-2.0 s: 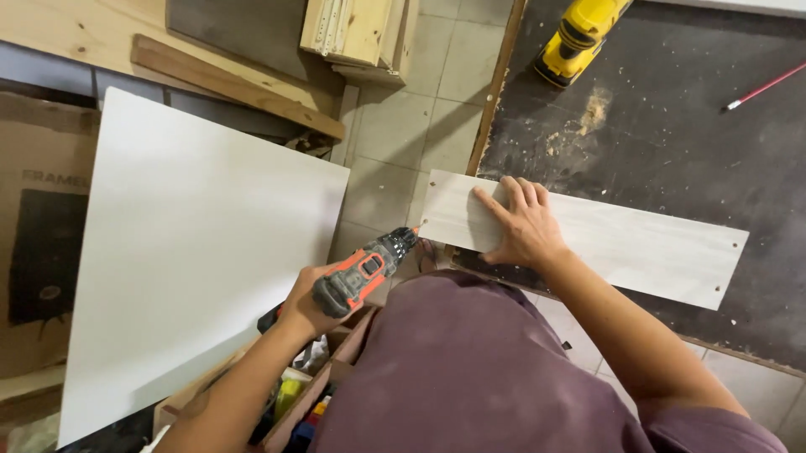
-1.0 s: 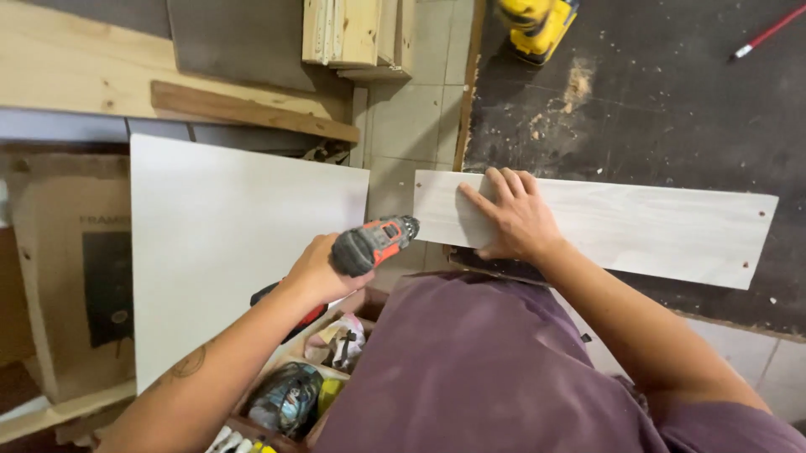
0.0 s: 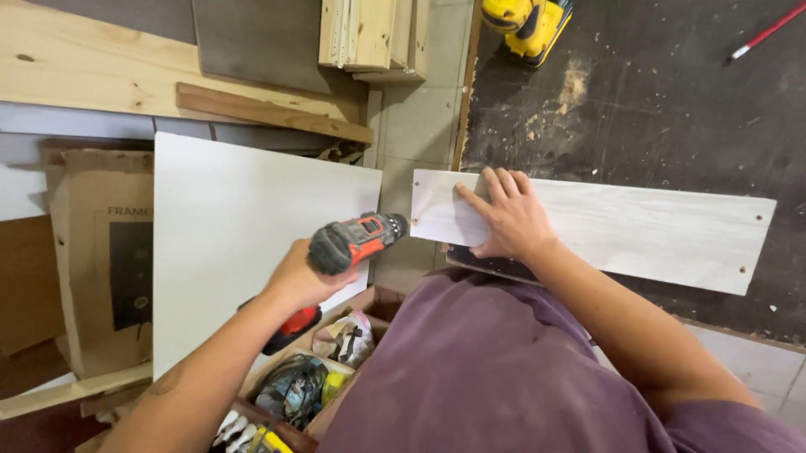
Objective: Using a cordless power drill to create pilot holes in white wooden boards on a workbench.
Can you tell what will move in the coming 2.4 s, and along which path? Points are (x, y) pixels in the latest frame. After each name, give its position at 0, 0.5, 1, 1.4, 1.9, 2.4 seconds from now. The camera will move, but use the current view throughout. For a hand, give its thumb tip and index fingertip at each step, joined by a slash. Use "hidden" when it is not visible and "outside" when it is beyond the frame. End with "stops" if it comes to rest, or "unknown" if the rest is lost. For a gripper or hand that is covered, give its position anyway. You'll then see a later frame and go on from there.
orange and black cordless drill: (345, 248) (348, 221) (349, 215) (352, 209) (359, 202) (361, 199)
left hand: (368, 276)/(350, 267) (365, 244)/(347, 245) (364, 241)/(347, 239) (370, 235)/(353, 234) (370, 228)/(359, 241) (370, 227)/(360, 241)

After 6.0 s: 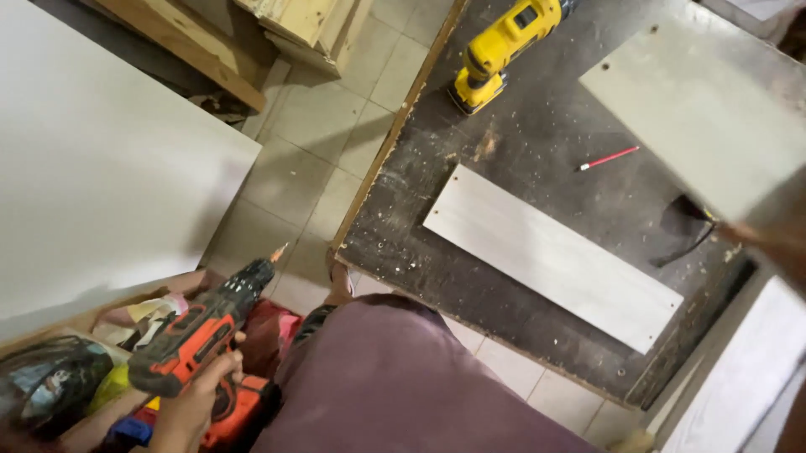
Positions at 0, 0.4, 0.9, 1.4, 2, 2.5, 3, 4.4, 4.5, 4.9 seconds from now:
orange and black cordless drill: (201, 342) (153, 309) (116, 334) (135, 354) (174, 328) (229, 238) (230, 239) (233, 228) (234, 221) (258, 206)
white wooden board: hidden (417, 345) (394, 320) (408, 289) (411, 282) (415, 288) (422, 286) (425, 289) stops
left hand: (236, 348)/(244, 341) (189, 319)/(197, 312) (156, 338)/(163, 331) (174, 363)/(181, 351) (201, 338)/(196, 339) (238, 268)/(221, 256) (239, 267)/(223, 257) (251, 258)/(225, 249) (252, 258)/(227, 246) (266, 239)/(243, 221)

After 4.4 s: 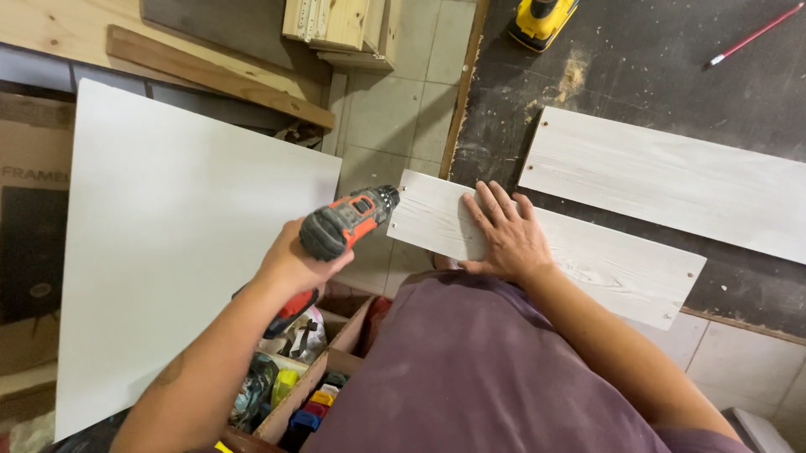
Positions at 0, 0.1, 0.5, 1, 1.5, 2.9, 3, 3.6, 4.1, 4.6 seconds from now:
orange and black cordless drill: (340, 226) (339, 220) (356, 201) (359, 200) (264, 217) (334, 277) (333, 275) (333, 270) (341, 258) (346, 247)
left hand: (362, 250)/(339, 248) (363, 250)/(339, 245) (371, 229)/(346, 219) (373, 229)/(349, 222) (307, 250)/(289, 274) (339, 305)/(325, 304) (340, 302)/(325, 303) (338, 295)/(322, 297) (353, 283)/(335, 281) (364, 277)/(343, 276)

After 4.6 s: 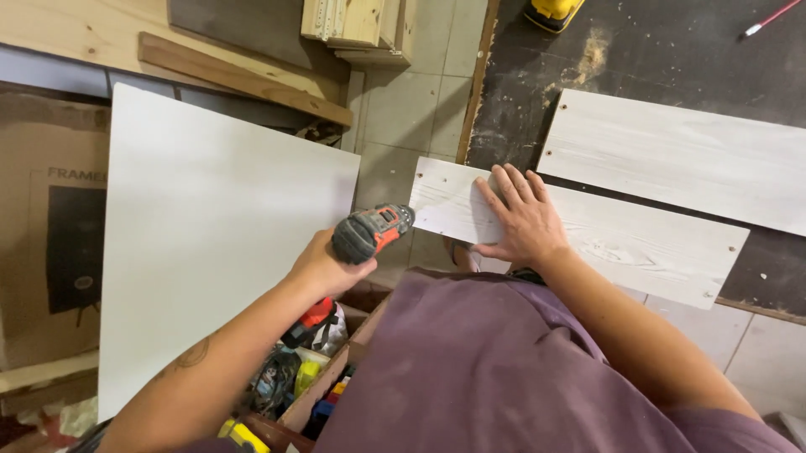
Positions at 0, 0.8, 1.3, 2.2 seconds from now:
orange and black cordless drill: (365, 237) (289, 268) (262, 331) (292, 308)
white wooden board: (576, 232) (548, 228) (534, 237) (707, 147)
left hand: (383, 265)/(362, 265) (319, 291)/(306, 278) (299, 345)/(300, 353) (315, 325)/(318, 312)
right hand: (475, 252)/(476, 180) (466, 256)/(462, 186) (403, 261)/(395, 243) outside

